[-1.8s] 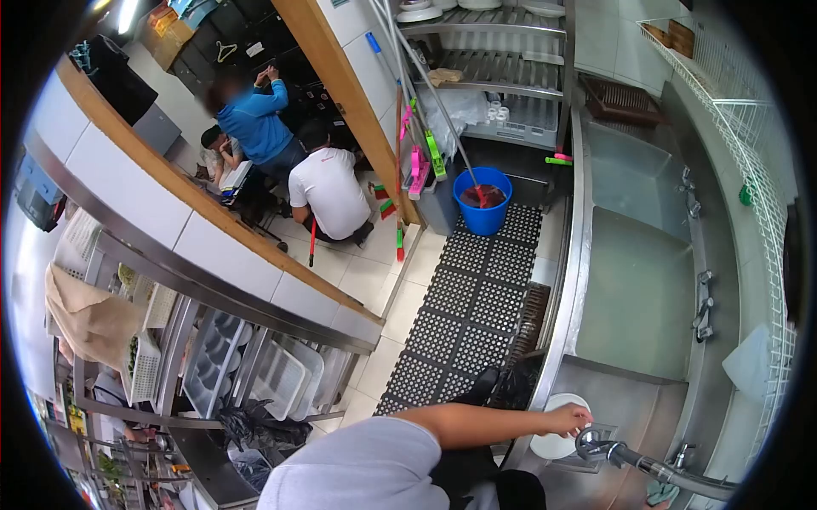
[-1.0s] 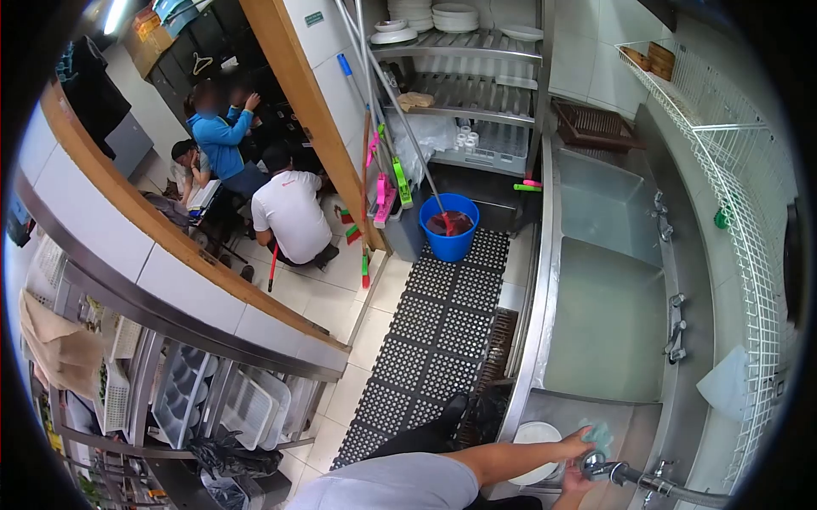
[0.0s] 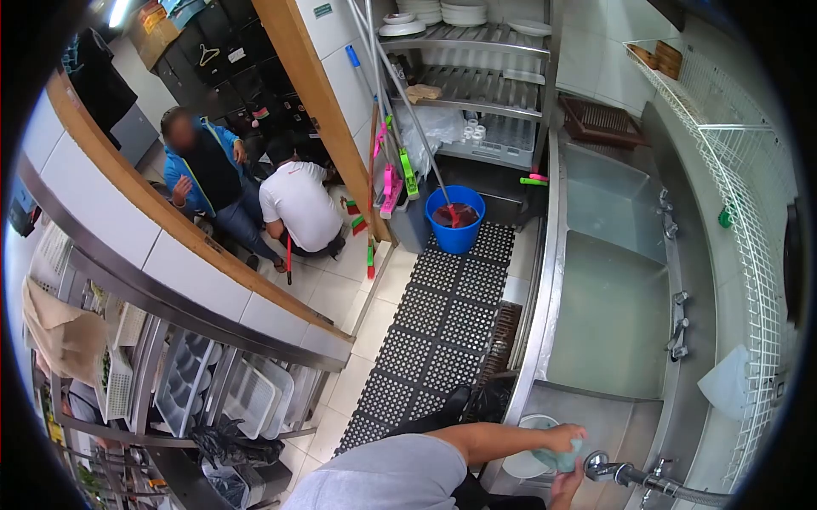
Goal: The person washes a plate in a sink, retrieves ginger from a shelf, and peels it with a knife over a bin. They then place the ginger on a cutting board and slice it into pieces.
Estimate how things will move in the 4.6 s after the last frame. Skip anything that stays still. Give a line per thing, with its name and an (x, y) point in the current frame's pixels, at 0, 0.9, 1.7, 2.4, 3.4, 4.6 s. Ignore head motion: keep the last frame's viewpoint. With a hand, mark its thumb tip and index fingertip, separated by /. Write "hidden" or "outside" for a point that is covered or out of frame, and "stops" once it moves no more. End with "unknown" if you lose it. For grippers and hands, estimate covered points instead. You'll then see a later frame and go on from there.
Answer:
green cleaning cloth: (562, 456) (551, 458) (556, 457) (556, 451) (559, 452) (560, 440)
left hand: (570, 453)/(582, 441) (582, 435)/(579, 429) (574, 445)/(571, 444) (589, 434)/(583, 429) (587, 436)/(583, 436) (589, 409)/(585, 412)

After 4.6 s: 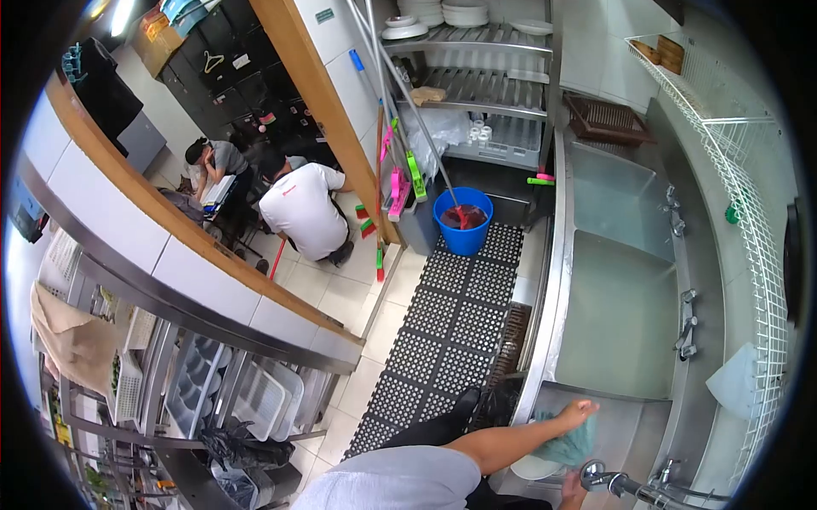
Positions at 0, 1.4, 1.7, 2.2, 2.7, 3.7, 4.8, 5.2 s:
green cleaning cloth: (568, 441) (577, 458) (555, 462) (569, 458) (581, 440) (555, 455) (568, 455) (557, 489)
left hand: (597, 410)/(594, 412) (593, 434)/(589, 433) (582, 450)/(578, 444) (581, 452)/(578, 442) (595, 416)/(593, 416) (584, 436)/(584, 428) (552, 463)/(578, 445) (551, 483)/(566, 479)
right hand: (578, 466)/(577, 459) (588, 468)/(583, 460) (579, 461)/(573, 453) (587, 449)/(586, 441) (593, 448)/(586, 440) (572, 454)/(568, 445) (587, 457)/(586, 451) (544, 508)/(565, 491)

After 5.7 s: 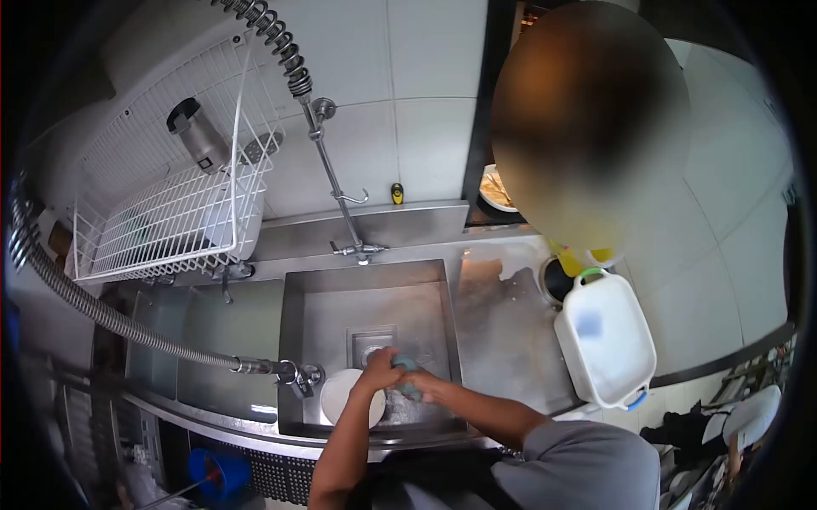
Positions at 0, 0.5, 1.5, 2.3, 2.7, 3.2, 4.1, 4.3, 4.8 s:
green cleaning cloth: (406, 375) (403, 369) (417, 354) (394, 394) (391, 388) (429, 412) (495, 449) (578, 501) outside
left hand: (394, 363)/(393, 347) (388, 258)/(388, 258) (403, 278)/(406, 260) (399, 402)/(395, 387) (391, 414)/(389, 391) (381, 429)/(392, 413) (484, 469)/(476, 468) outside/(566, 506) (608, 490)/(603, 486)
right hand: (392, 383)/(390, 380) (390, 370)/(393, 376) (413, 355)/(403, 354) (396, 406)/(394, 394) (392, 402)/(395, 397) (372, 432)/(380, 429) (547, 503)/(558, 493) outside/(581, 509) outside

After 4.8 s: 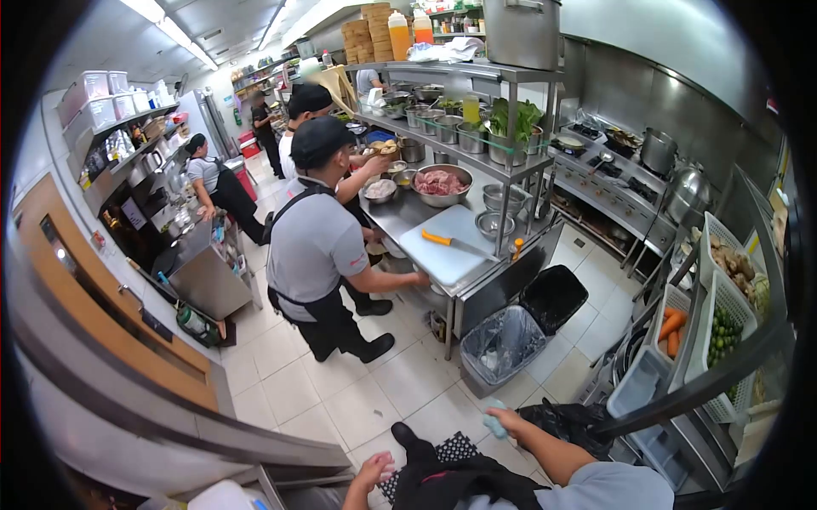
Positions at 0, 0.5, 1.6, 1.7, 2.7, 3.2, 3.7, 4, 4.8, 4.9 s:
green cleaning cloth: (495, 419) (526, 428) (424, 247) (439, 241) (453, 261) (448, 258) (450, 257) (446, 255) (441, 274) (433, 261)
left hand: (388, 457)/(389, 454) (343, 428)/(343, 430) (332, 325)/(334, 329) (327, 317)/(330, 322) (312, 317)/(314, 321) (310, 310)/(311, 314) (315, 309)/(317, 312) (327, 291)/(328, 293) (335, 292)/(338, 294) (334, 298)/(337, 300)
right hand: (486, 409)/(484, 413) (515, 418)/(525, 427) (415, 249)/(419, 248) (426, 245)/(439, 238) (445, 265)/(455, 257) (441, 259)/(451, 253) (444, 263)/(452, 256) (442, 258)/(450, 254) (439, 267)/(447, 272) (433, 252)/(437, 257)

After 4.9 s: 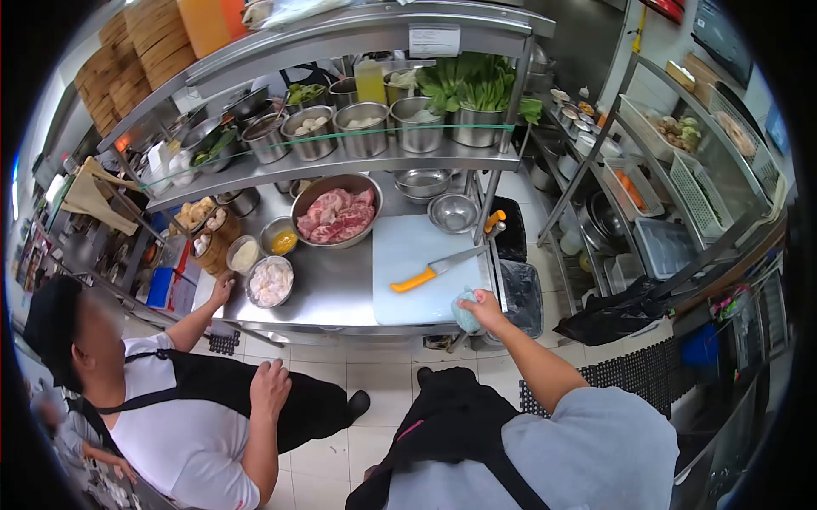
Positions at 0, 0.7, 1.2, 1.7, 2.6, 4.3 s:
green cleaning cloth: (467, 311) (458, 288) stops
small steel bowl: (452, 213) (452, 213) (452, 213) (452, 213) (454, 215) (614, 268)
left hand: (383, 439)/(384, 435) (426, 322)/(426, 318) (395, 269)/(389, 263) (336, 240)/(328, 246) (465, 237)/(460, 231) (622, 270)/(615, 268)
right hand: (459, 302)/(465, 304) (468, 302)/(473, 284) (496, 288)/(496, 282) (539, 387)/(537, 393) (562, 355)/(558, 357) (747, 207)/(745, 206)

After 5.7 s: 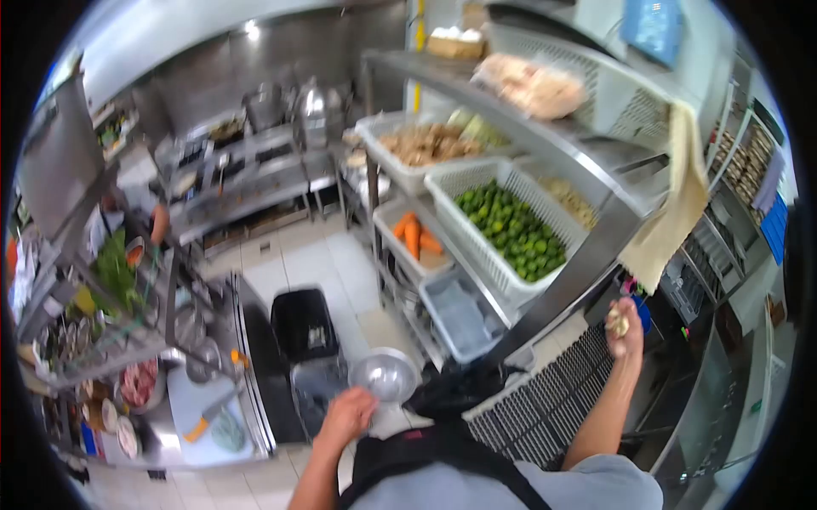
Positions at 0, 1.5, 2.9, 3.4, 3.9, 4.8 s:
small steel bowl: (383, 377) (203, 428) (181, 404) stops
handful of garlic cloves: (618, 323) (209, 430) (185, 406) stops
left hand: (376, 407)/(373, 405) (216, 449)/(213, 445) unknown
right hand: (629, 300)/(621, 301) (406, 298)/(400, 290) unknown

